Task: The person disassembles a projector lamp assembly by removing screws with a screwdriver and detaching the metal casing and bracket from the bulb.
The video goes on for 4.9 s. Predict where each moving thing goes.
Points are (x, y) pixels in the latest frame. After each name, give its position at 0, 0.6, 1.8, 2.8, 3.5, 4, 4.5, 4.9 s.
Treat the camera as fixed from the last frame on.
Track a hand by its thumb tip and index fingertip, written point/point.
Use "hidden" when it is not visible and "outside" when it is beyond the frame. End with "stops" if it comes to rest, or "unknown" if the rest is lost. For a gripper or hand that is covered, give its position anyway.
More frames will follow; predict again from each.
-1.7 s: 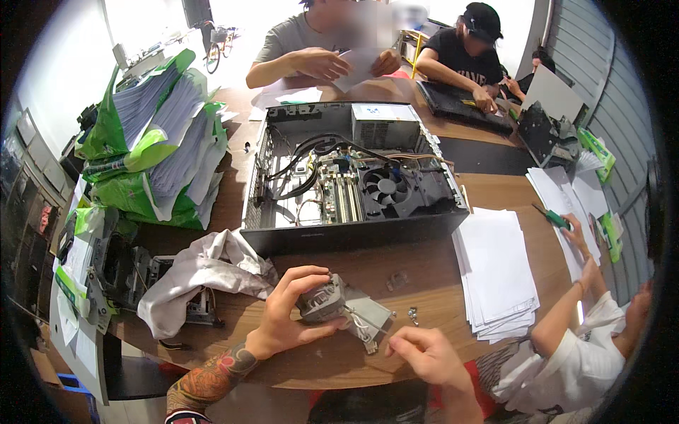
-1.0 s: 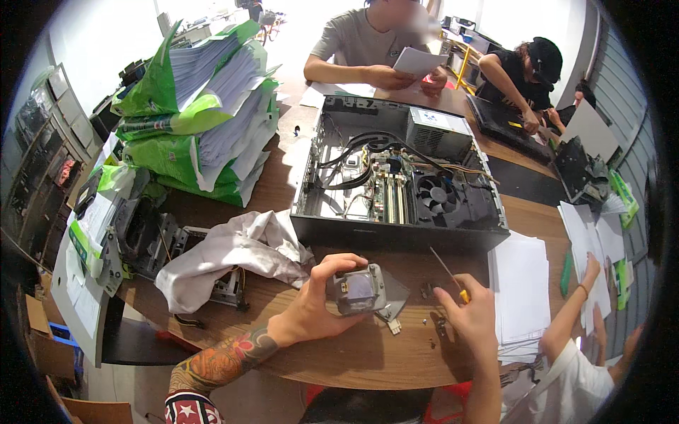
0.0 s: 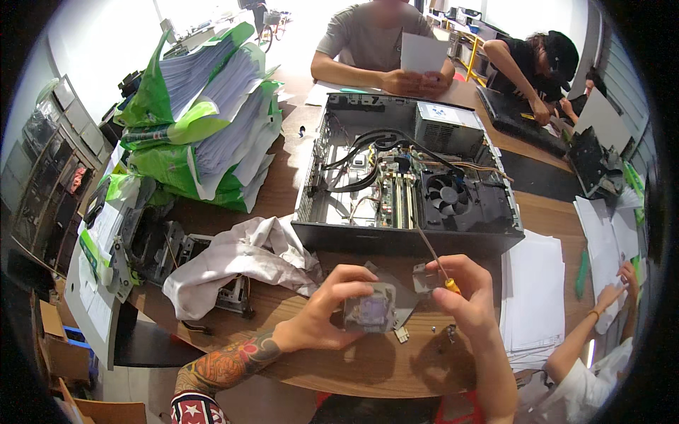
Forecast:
projector lamp bulb in grey housing: (369, 308) (371, 317) (372, 308) (372, 306) (370, 304) (374, 303) (377, 297) (374, 297)
yellow and red screwdriver: (448, 280) (443, 295) (442, 296) (421, 315) (427, 314) (428, 299) stops
small grey metal bracket: (425, 279) (417, 300) (420, 302) (405, 301) (411, 305) (411, 303) (404, 297) (402, 298)
left hand: (369, 328)/(373, 291) (371, 342)/(358, 289) (362, 333)/(378, 288) (368, 326)/(382, 277) (369, 325)/(383, 280) (371, 322)/(383, 278) (371, 324)/(380, 290) (366, 323)/(393, 303)
right hand: (432, 297)/(429, 266) (427, 316)/(428, 283) (423, 315)/(423, 287) (404, 321)/(401, 297) (402, 319)/(417, 293) (411, 307)/(420, 300) (409, 304)/(414, 302) (406, 306)/(413, 304)

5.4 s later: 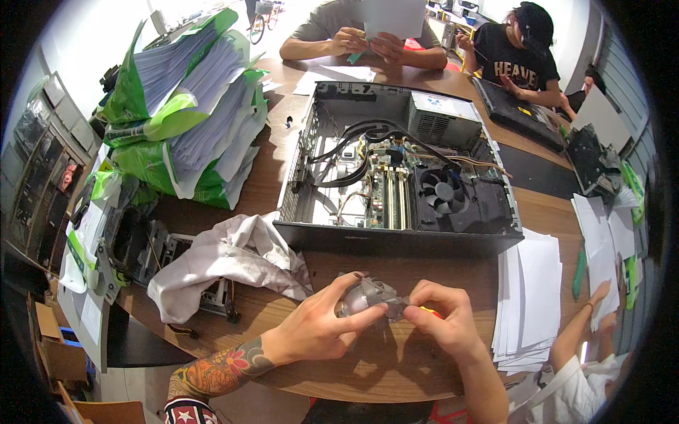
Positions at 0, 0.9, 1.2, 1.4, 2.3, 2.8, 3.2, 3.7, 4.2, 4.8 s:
yellow and red screwdriver: (418, 307) (421, 299) (426, 295) (420, 300) (420, 306) (432, 301) (432, 300) (418, 316) (425, 304) (431, 297)
small grey metal bracket: (396, 307) (401, 303) (409, 299) (401, 304) (396, 308) (409, 299) (409, 292) (397, 296) (403, 296) (401, 308)
left hand: (354, 327)/(389, 307) (354, 329)/(382, 306) (353, 329)/(380, 304) (352, 329)/(379, 304) (355, 329)/(388, 308) (353, 328)/(371, 293) (356, 328)/(373, 291) (356, 328)/(380, 296) (358, 328)/(384, 295) (361, 331)/(371, 286)
right hand: (403, 314)/(407, 313) (410, 310)/(413, 309) (421, 302)/(422, 306) (413, 309)/(415, 309) (405, 314)/(407, 311) (418, 310)/(414, 298) (415, 308)/(412, 289) (402, 315)/(400, 301) (404, 309)/(412, 295) (411, 303)/(417, 283)

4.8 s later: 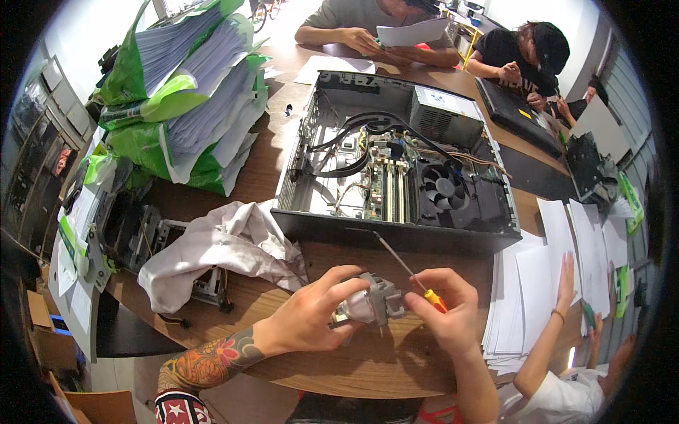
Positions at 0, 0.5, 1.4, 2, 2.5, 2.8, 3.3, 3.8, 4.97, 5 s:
projector lamp bulb in grey housing: (366, 300) (367, 301) (354, 286) (347, 279) (337, 284) (332, 294) (323, 273) (349, 284) (338, 269) (336, 267)
yellow and red screwdriver: (428, 293) (428, 296) (450, 279) (450, 280) (437, 285) (429, 290) (439, 281) stops
small grey metal bracket: (397, 302) (402, 302) (426, 282) (427, 281) (409, 286) (401, 287) (411, 283) stops
left hand: (355, 325)/(368, 279) (355, 326)/(370, 284) (360, 319)/(348, 256) (343, 310)/(341, 245) (341, 317)/(332, 252) (332, 326)/(329, 261) (290, 264)/(314, 238) (324, 272)/(329, 243) (322, 287)/(320, 243) (319, 285)/(320, 243)
right hand: (407, 298)/(413, 278) (412, 296)/(418, 282) (434, 277)/(432, 270) (433, 275)/(434, 272) (421, 283)/(423, 275) (411, 294)/(413, 284) (421, 289)/(423, 270) stops

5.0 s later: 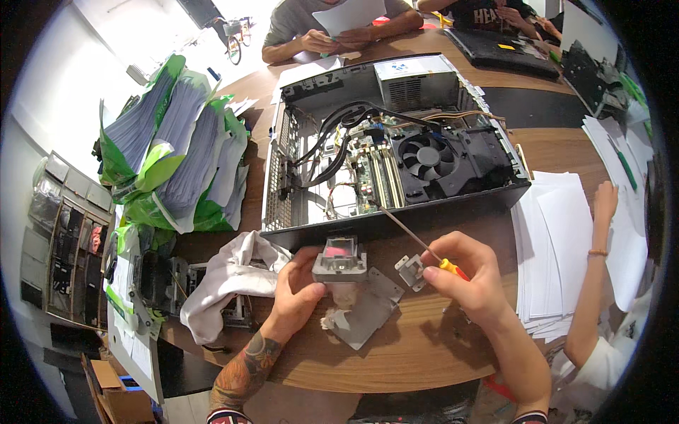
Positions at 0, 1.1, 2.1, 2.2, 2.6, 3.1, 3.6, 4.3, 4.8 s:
projector lamp bulb in grey housing: (341, 268) (381, 299) (361, 298) (361, 299) (364, 301) (358, 309) (354, 312) (333, 284) (363, 296)
yellow and red screwdriver: (443, 263) (442, 265) (444, 263) (443, 264) (443, 260) (439, 264) (428, 280) (432, 273) (448, 258)
small grey metal bracket: (412, 271) (409, 274) (412, 275) (411, 276) (414, 274) (414, 281) (400, 303) (408, 291) (422, 274)
left hand: (325, 290)/(325, 248) (347, 306)/(346, 257) (353, 331)/(351, 261) (355, 332)/(351, 262) (363, 334)/(346, 267) (356, 338)/(338, 288) (349, 342)/(332, 286) (297, 293)/(327, 250) (364, 333)/(351, 271)
right hand: (426, 275)/(425, 256) (423, 277)/(422, 260) (427, 277)/(425, 259) (428, 277)/(425, 258) (428, 276)/(426, 251) (427, 281)/(423, 257) (417, 297)/(409, 279) (423, 289)/(414, 273) (438, 272)/(429, 254)

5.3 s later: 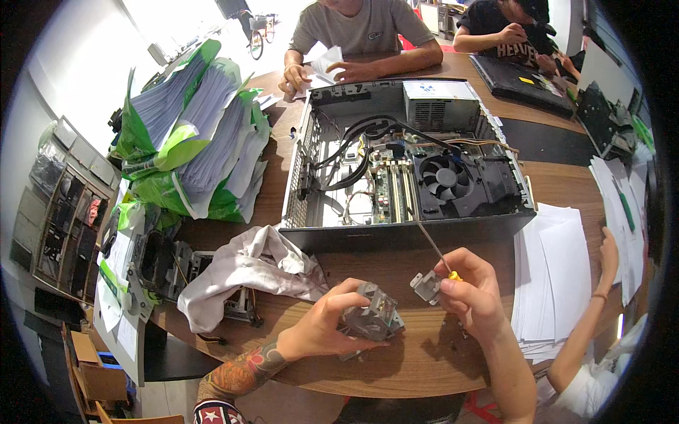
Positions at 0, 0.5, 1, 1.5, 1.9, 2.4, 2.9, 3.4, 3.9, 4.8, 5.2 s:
yellow and red screwdriver: (452, 275) (441, 283) (440, 294) (435, 295) (437, 293) (424, 305) (434, 296) (435, 297) (428, 299) (418, 313) (431, 304)
small grey metal bracket: (426, 287) (415, 292) (409, 302) (403, 307) (409, 302) (402, 306) (402, 310) (402, 312) (401, 304) (398, 297) (401, 304)
left hand: (379, 345)/(369, 297) (374, 330)/(377, 287) (375, 335)/(378, 291) (377, 339)/(385, 299) (378, 345)/(382, 294) (379, 342)/(383, 295) (373, 333)/(393, 311) (373, 330)/(393, 315) (373, 336)/(370, 300) (374, 336)/(389, 299) (375, 329)/(404, 316)
right hand: (443, 287)/(436, 269) (431, 291)/(422, 281) (426, 306)/(420, 295) (418, 310)/(415, 298) (418, 310)/(414, 291) (409, 314)/(403, 301) (412, 311)/(410, 297) (411, 311)/(415, 303) (407, 304)/(412, 292) (400, 311)/(410, 300) (407, 311)/(414, 293)

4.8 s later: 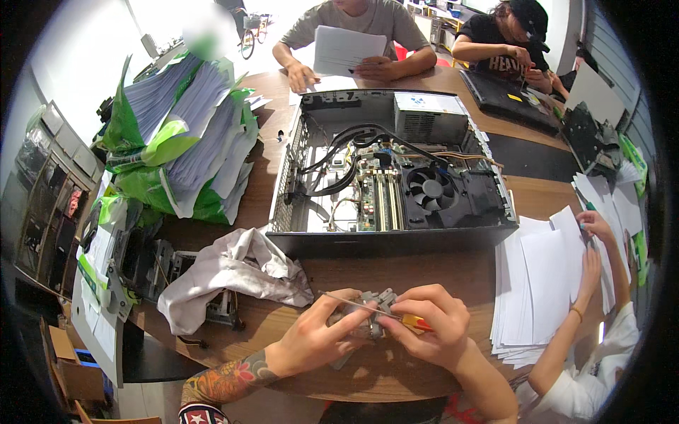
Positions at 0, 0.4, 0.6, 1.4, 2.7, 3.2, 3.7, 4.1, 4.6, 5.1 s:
yellow and red screwdriver: (405, 319) (418, 310) (423, 302) (419, 302) (411, 311) (411, 313) (415, 315) (425, 309) (426, 322) (419, 327)
small grey metal bracket: (386, 303) (388, 311) (391, 315) (399, 312) (388, 314) (386, 316) (391, 321) (393, 319) stops
left hand: (359, 341)/(376, 306) (360, 335)/(392, 322) (357, 336)/(394, 329) (354, 331)/(391, 329) (358, 331)/(389, 328) (365, 342)/(373, 318) (357, 339)/(384, 337) (357, 340)/(380, 315) (359, 341)/(371, 303) (350, 340)/(376, 302)
right hand: (387, 318)/(398, 307) (394, 317)/(401, 300) (401, 311)/(405, 297) (408, 301)/(400, 308) (393, 324)/(395, 314) (395, 327)/(398, 319) (399, 333)/(401, 322) (403, 326)/(405, 313) (411, 328)/(412, 316) (409, 330)/(407, 316)

